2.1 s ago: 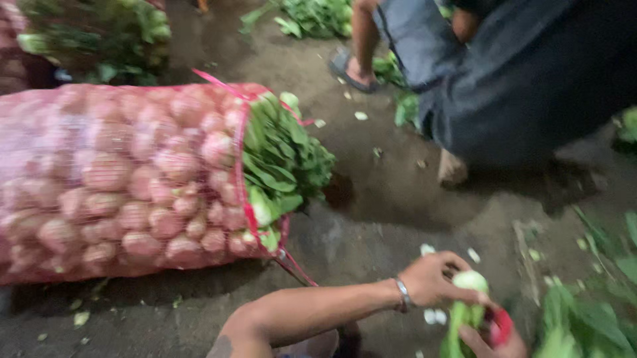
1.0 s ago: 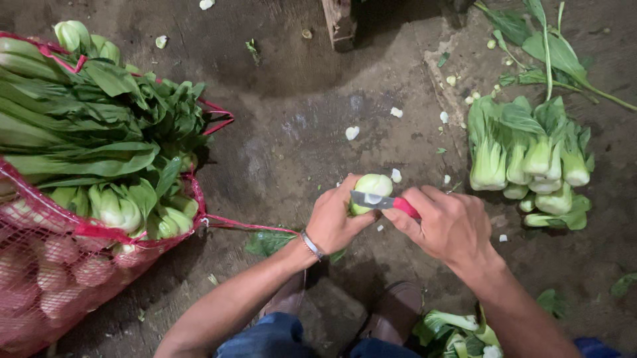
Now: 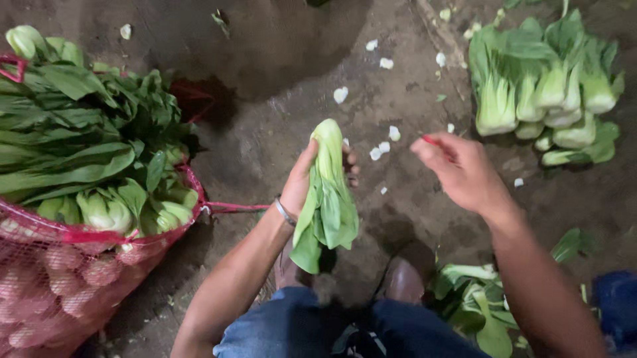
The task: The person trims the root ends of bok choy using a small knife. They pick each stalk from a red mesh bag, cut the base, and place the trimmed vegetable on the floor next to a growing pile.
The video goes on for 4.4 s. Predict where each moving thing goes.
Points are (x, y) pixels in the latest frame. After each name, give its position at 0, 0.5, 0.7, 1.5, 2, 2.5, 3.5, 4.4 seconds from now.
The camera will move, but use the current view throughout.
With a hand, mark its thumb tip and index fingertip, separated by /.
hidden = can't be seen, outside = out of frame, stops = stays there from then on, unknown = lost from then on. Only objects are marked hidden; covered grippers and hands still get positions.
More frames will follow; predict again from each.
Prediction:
small red-handled knife: (430, 141) (395, 146) (408, 157) (443, 206) (526, 272) (409, 201) (476, 236) (405, 219)
slender bok choy: (324, 189) (352, 186) (363, 174) (360, 193) (353, 171) (342, 224) (363, 196) (377, 207)
left hand: (312, 142)/(346, 152) (360, 185)/(365, 164) (369, 193)/(368, 155) (379, 207)/(377, 176) (366, 182)/(361, 157) (361, 226)/(377, 214) (382, 206)/(386, 182) (382, 232)/(395, 193)
right hand: (423, 151)/(418, 147) (363, 169)/(365, 145) (377, 189)/(381, 157) (418, 217)/(433, 203) (500, 278)/(523, 279) (378, 212)/(388, 183) (464, 238)/(477, 237) (400, 229)/(436, 221)

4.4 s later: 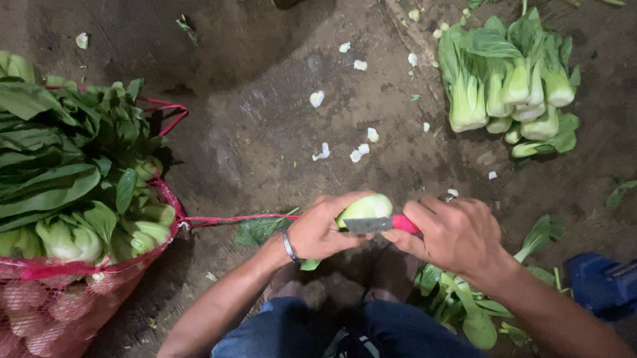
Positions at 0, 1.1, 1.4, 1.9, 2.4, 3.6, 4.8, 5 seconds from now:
small red-handled knife: (388, 224) (495, 203) (625, 109) (532, 145) (476, 167) (475, 168) (391, 209) (388, 215)
slender bok choy: (360, 212) (429, 179) (621, 58) (555, 69) stops
left hand: (367, 238)/(377, 198) (357, 229)/(353, 176) (335, 198)/(327, 166) (224, 197)/(209, 176) (24, 127)/outside unknown
right hand: (385, 234)/(419, 223) (464, 199)/(473, 185) (588, 91)/(620, 90) (523, 147)/(548, 139) (443, 157)/(457, 155) (448, 161)/(451, 158) (385, 223)/(419, 209) (383, 230)/(419, 215)

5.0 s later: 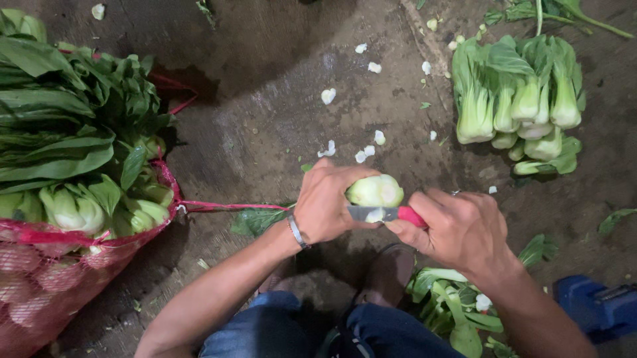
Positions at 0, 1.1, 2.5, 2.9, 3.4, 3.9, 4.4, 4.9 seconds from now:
small red-handled knife: (394, 214) (452, 200) (440, 236) (369, 194) (422, 239) (397, 247) (485, 256) (543, 182)
medium bok choy: (374, 193) (379, 212) (308, 193) (249, 141) (247, 142) (367, 263) (460, 185) (566, 127)
loose bok choy leaf: hidden hidden (333, 182) (333, 182) (423, 218) hidden hidden hidden
left hand: (376, 225)/(380, 179) (392, 244)/(389, 193) (294, 164)/(330, 172) (232, 125)/(233, 122) (234, 126)/(238, 120) (354, 269)/(379, 245) (349, 201)/(345, 160) (312, 186)/(300, 152)
right hand: (388, 228)/(424, 217) (421, 215)/(433, 191) (429, 249)/(425, 234) (359, 202)/(367, 186) (418, 254)/(421, 241) (381, 254)/(383, 236) (498, 216)/(493, 206) (591, 129)/(577, 134)

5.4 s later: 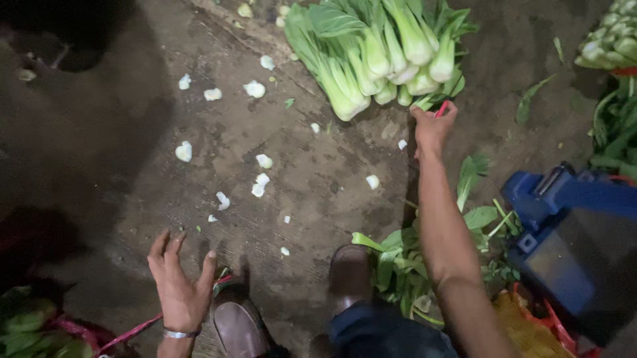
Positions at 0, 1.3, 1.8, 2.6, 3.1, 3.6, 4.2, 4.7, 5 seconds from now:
small red-handled knife: (441, 109) (460, 104) hidden hidden (410, 97) (340, 198) (266, 283) (272, 303) (279, 258)
long bok choy: hidden hidden hidden hidden outside (52, 307) (236, 258) (253, 275) (273, 291)
small bok choy: (434, 97) (460, 27) hidden hidden hidden (444, 59) stops
left hand: (213, 256)/(180, 234) (216, 260)/(184, 235) (123, 314)/(83, 300) outside outside (119, 315)/outside (264, 282)/(227, 247) (278, 300)/(247, 269) (294, 306)/(264, 276)
right hand: (413, 100)/(444, 95) (477, 39)/(471, 37) unknown

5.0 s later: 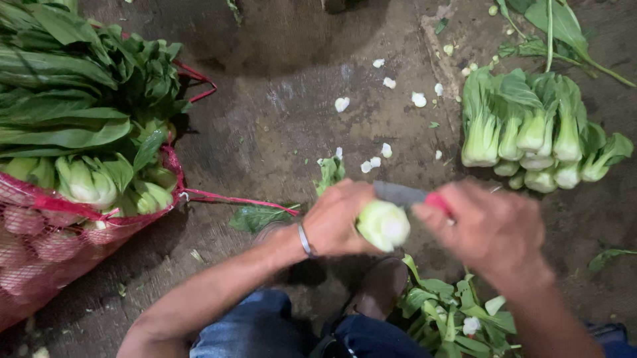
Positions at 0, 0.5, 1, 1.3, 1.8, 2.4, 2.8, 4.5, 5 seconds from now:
small red-handled knife: (420, 198) (396, 235) (396, 231) (404, 228) (457, 197) (494, 225) (624, 325) (417, 185) (407, 195)
long bok choy: (381, 224) (381, 202) (379, 205) (380, 211) (379, 239) (424, 229) (600, 242) (453, 123) (453, 123)
thin bok choy leaf stalk: hidden hidden hidden hidden hidden (351, 192) (442, 308) hidden hidden
left hand: (386, 246)/(386, 208) (390, 225)/(380, 187) (384, 230)/(380, 192) (387, 240)/(384, 200) (383, 263)/(389, 220) (353, 187)/(355, 191) (410, 330)/(418, 294) unknown
right hand: (413, 215)/(447, 212) (392, 243)/(424, 233) (391, 239)/(433, 234) (398, 237)/(437, 229) (449, 211)/(473, 215) (453, 236)/(462, 208) (619, 291)/outside (400, 187)/(419, 175) (398, 197)/(410, 186)

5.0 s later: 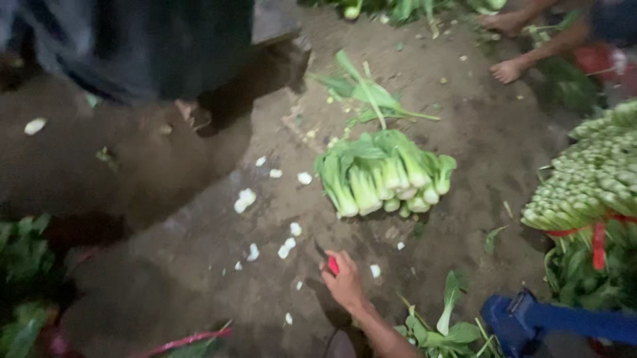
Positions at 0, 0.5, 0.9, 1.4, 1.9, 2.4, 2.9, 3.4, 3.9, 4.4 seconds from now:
small red-handled knife: (329, 261) (335, 262) (351, 253) (354, 262) (305, 302) (314, 293) (311, 303) (318, 295) (332, 269) (331, 289)
large plump bok choy: hidden hidden (277, 305) (312, 275) (281, 269) (289, 276) (290, 283) (288, 289) (290, 296) (305, 309)
right hand: (323, 266)/(329, 251) (323, 266)/(332, 252) (329, 285)/(324, 246) (334, 304)/(324, 256) (300, 316)/(323, 301) (310, 304)/(334, 291) (306, 316)/(334, 297) (312, 307)/(343, 294) (335, 274)/(357, 271) (316, 335)/(317, 273)

